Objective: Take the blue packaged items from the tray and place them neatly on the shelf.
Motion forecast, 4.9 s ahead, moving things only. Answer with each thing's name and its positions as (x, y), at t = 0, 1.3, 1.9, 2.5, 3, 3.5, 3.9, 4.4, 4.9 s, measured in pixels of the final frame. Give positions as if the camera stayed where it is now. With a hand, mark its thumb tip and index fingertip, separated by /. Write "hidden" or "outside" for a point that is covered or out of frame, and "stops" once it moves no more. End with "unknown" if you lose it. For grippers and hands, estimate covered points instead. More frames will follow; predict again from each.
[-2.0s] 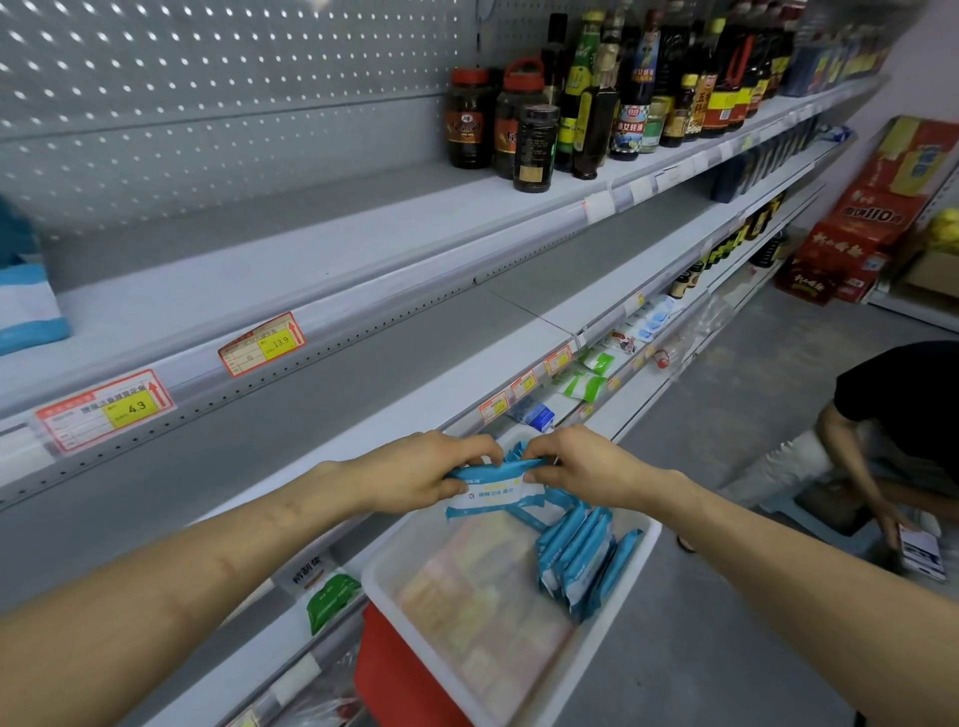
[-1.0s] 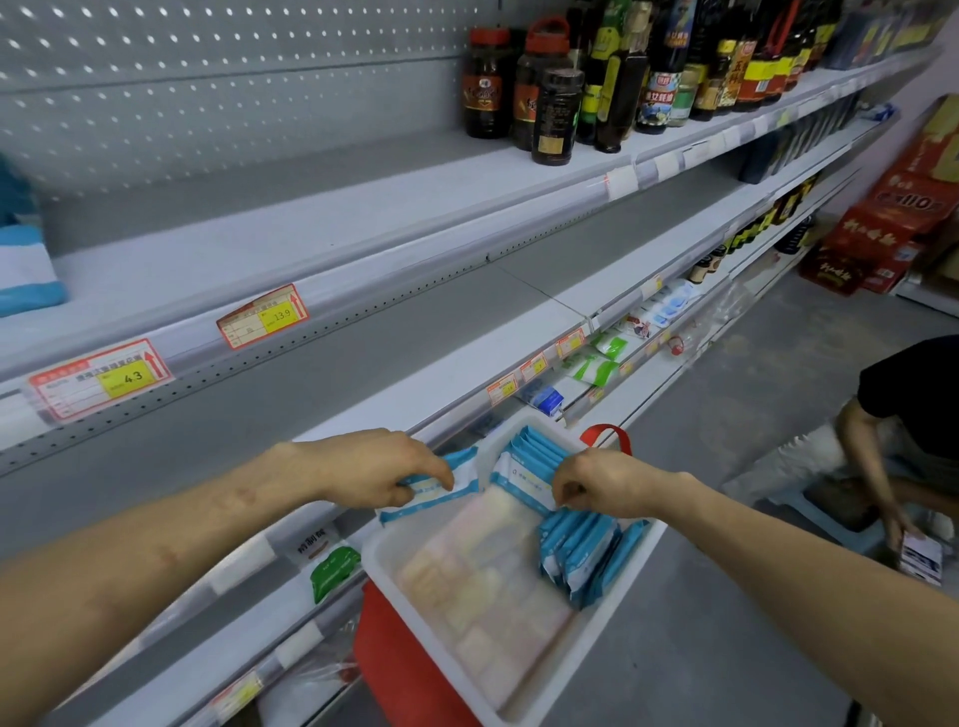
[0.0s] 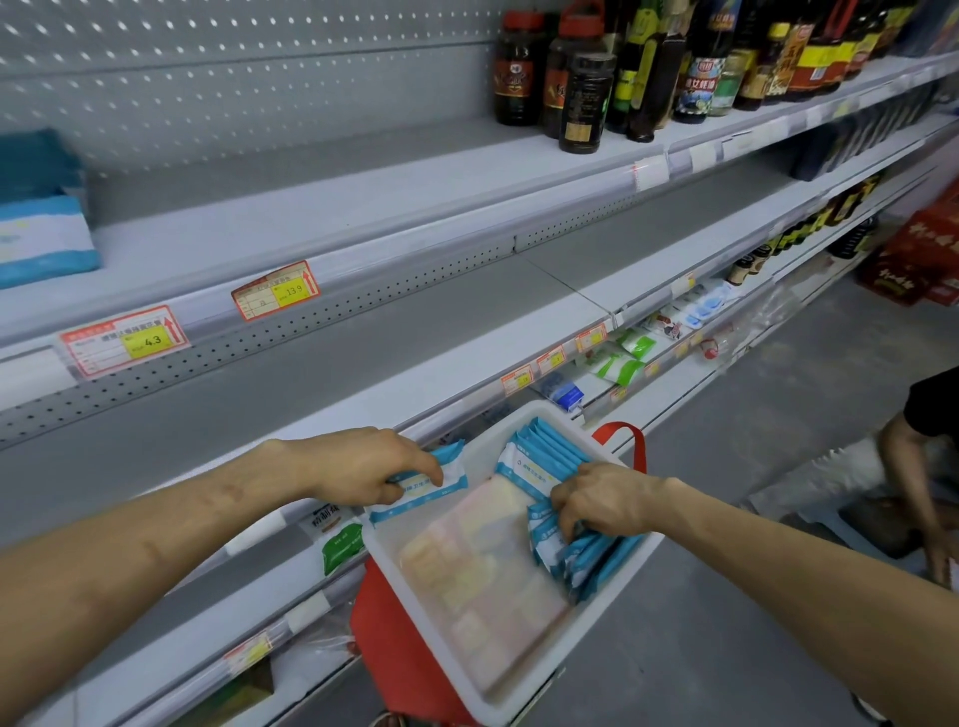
blue and white wipes packet: (420, 484) (100, 171) outside outside hidden hidden hidden hidden hidden
blue and white wipes packet: (548, 535) (322, 192) (176, 175) (78, 170) outside (15, 279) (24, 280) stops
left hand: (403, 491)/(443, 482) (48, 177)/(124, 169) outside outside outside outside (36, 182)/(98, 147) (386, 369)/(431, 354) (376, 431)/(416, 416)
right hand: (578, 532)/(563, 538) (351, 189)/(330, 202) (203, 161)/(174, 179) (107, 157)/(48, 173) outside outside (292, 220)/(245, 213) (584, 463)/(557, 454) (555, 506)/(531, 500)

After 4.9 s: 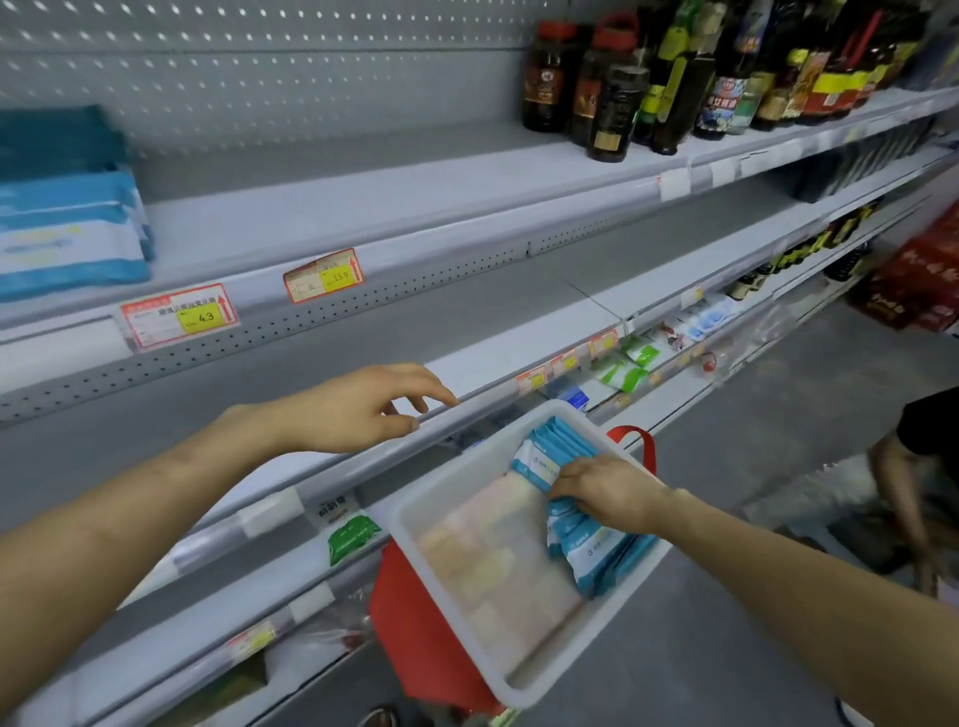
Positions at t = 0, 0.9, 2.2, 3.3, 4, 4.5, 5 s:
blue and white wipes packet: (565, 522) (597, 419) (698, 425) (509, 231) (72, 154) (169, 107) (165, 123)
blue and white wipes packet: (592, 552) (592, 552) (605, 522) (373, 311) outside outside outside
left hand: (414, 418)/(454, 405) (467, 427)/(506, 418) (598, 537)/(612, 533) (354, 326)/(394, 323) outside unknown
right hand: (574, 503)/(549, 495) (602, 400)/(572, 374) (704, 414)/(681, 408) (542, 223)/(495, 215) (129, 122)/(43, 136) (210, 78)/(152, 97) (207, 106)/(148, 117)

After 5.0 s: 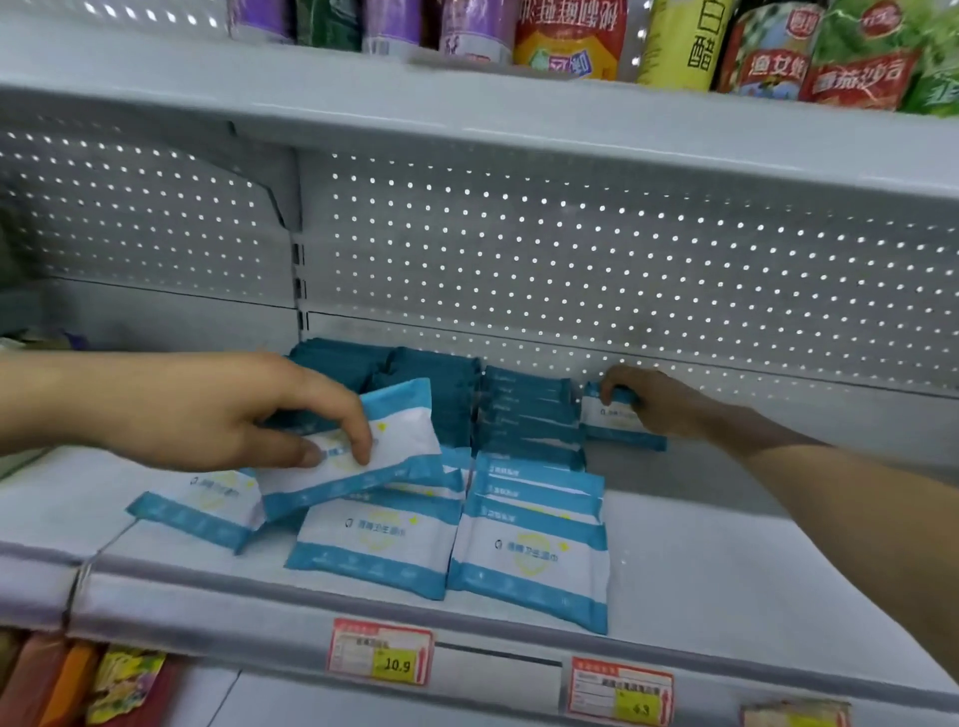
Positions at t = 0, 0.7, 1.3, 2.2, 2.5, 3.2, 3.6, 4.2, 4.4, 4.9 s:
blue and white wipes packet: (352, 450) (411, 424) (498, 395) (625, 413) (625, 418) (703, 481) stops
left hand: (336, 468)/(371, 462) (397, 433)/(428, 438) (483, 401)/(513, 407) (600, 412)/(624, 415) (604, 406)/(632, 411) outside outside outside outside outside
right hand: (655, 404)/(607, 404) (642, 421)/(605, 405) (667, 428)/(634, 401) (801, 499)/(757, 464) (840, 505)/(788, 471) outside outside outside outside outside

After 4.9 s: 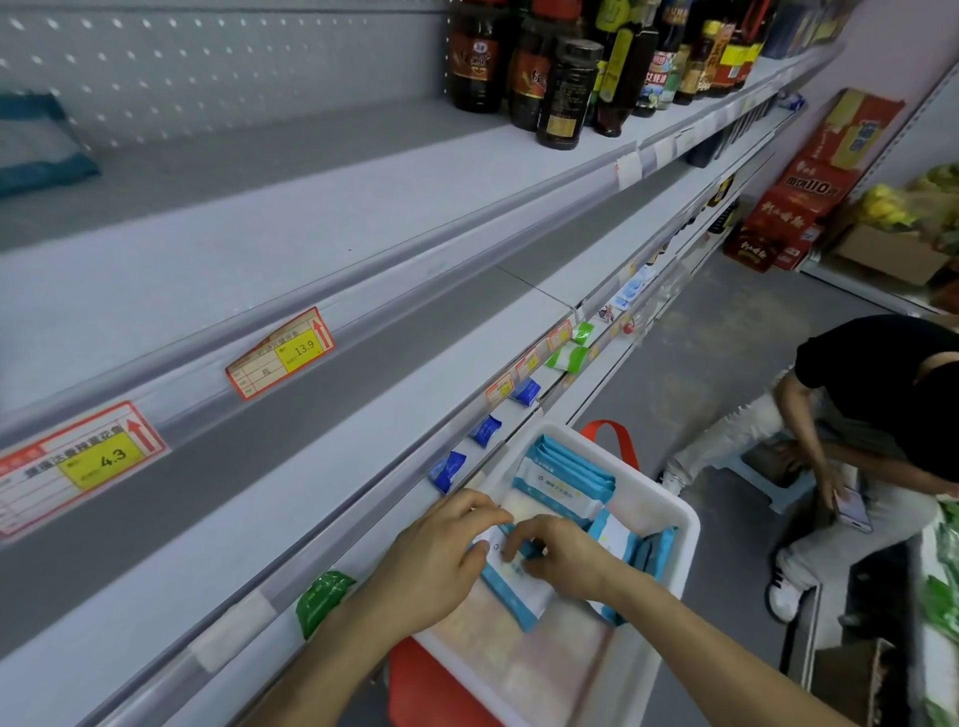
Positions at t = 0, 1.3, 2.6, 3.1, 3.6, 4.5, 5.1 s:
blue and white wipes packet: (512, 576) (586, 608) (462, 255) (197, 163) (104, 144) outside (68, 179)
blue and white wipes packet: (557, 490) (573, 489) (193, 135) outside outside hidden hidden
left hand: (482, 538)/(512, 509) (563, 509)/(582, 505) (210, 174)/(286, 149) outside outside outside (482, 314)/(538, 303)
right hand: (532, 563)/(510, 563) (621, 630)/(590, 604) (498, 244)/(436, 255) (237, 143)/(182, 170) (147, 117)/(86, 145) (66, 151)/outside (565, 312)/(529, 294)

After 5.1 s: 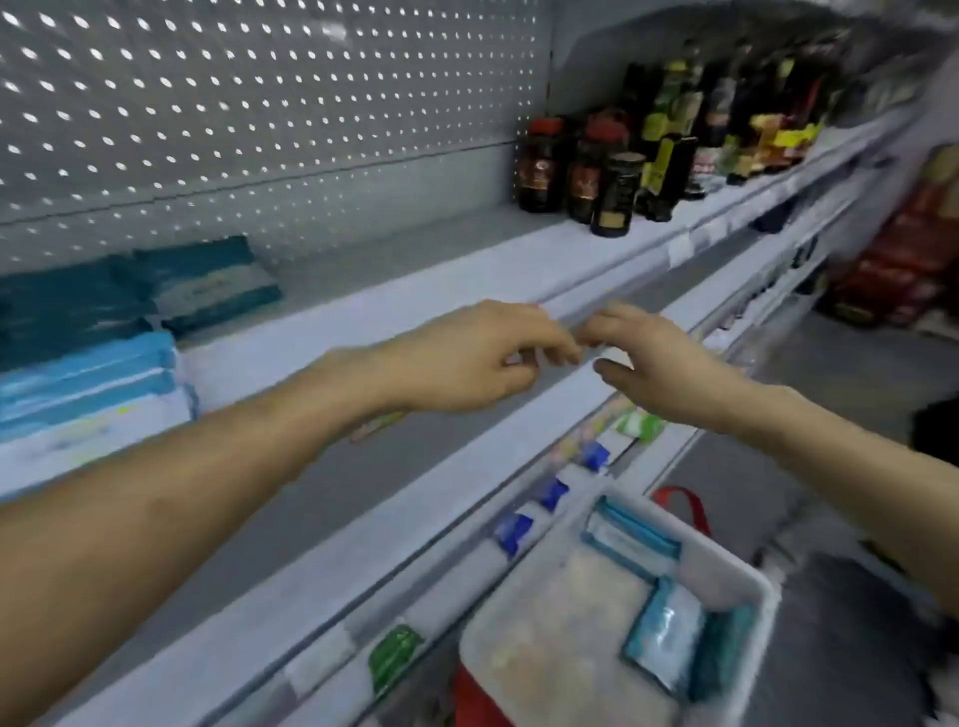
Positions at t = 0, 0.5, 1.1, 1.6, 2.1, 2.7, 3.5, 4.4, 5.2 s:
blue and white wipes packet: (665, 633) (665, 633) (675, 635) (690, 624) (665, 583) (579, 549) (568, 560) (558, 564) (537, 564)
blue and white wipes packet: (719, 652) (719, 652) (719, 652) (719, 652) (719, 652) (723, 659) (718, 660) (694, 649) (604, 588)
left hand: (529, 376)/(575, 367) (609, 610)/(639, 598) (659, 634)/(676, 607) (690, 640)/(707, 620) (663, 602)/(679, 576) (575, 573)/(597, 545) (560, 596)/(581, 563) (553, 597)/(573, 561) (531, 597)/(549, 562)
right hand: (606, 375)/(573, 360) (685, 591)/(648, 559) (757, 614)/(724, 572) (760, 618)/(723, 576) (766, 609)/(726, 573) (743, 619)/(719, 620) (729, 622)/(704, 627) (697, 633)/(668, 624) (614, 590)/(594, 571)

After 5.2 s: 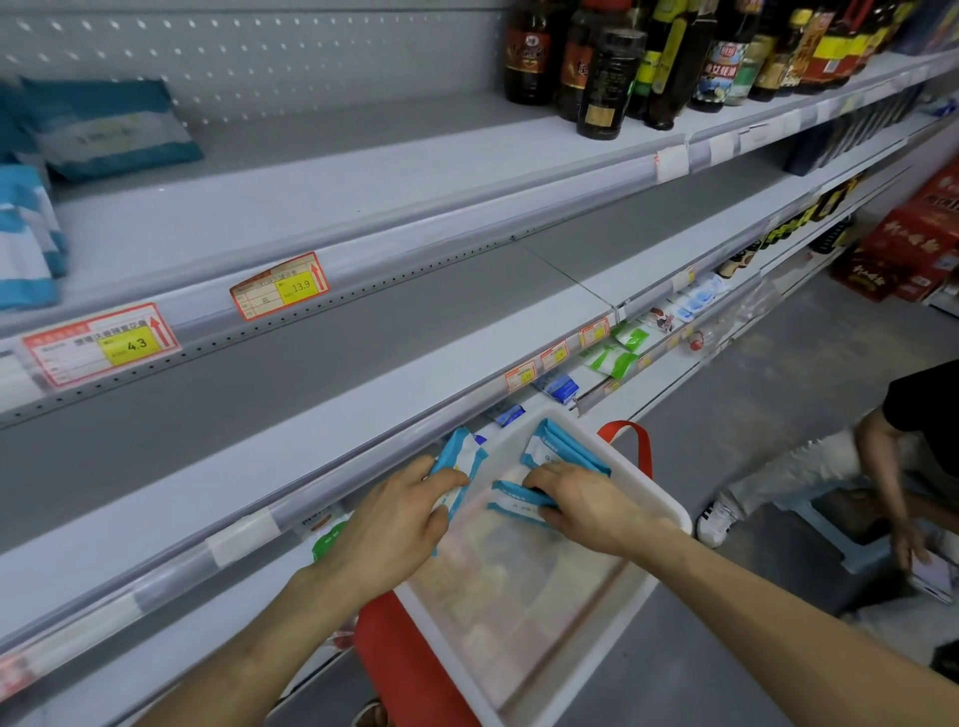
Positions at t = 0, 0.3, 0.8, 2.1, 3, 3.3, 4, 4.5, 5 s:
blue and white wipes packet: (454, 472) (450, 472) (448, 448) (113, 131) hidden hidden hidden hidden hidden
blue and white wipes packet: (523, 504) (527, 516) (523, 501) (195, 47) (52, 117) (71, 113) (158, 158) stops
left hand: (442, 502)/(468, 472) (437, 502)/(463, 470) (432, 475)/(464, 445) (82, 136)/(135, 132) outside/(28, 38) (36, 49)/(101, 42) (504, 357)/(539, 354) (442, 423)/(476, 417) (428, 419)/(458, 410)
right hand: (535, 507)/(520, 488) (538, 520)/(503, 485) (542, 514)/(512, 498) (260, 78)/(217, 86) (163, 141)/(107, 159) (206, 134)/(152, 141) (601, 451)/(569, 430) (566, 497)/(553, 463) (548, 500)/(531, 461)

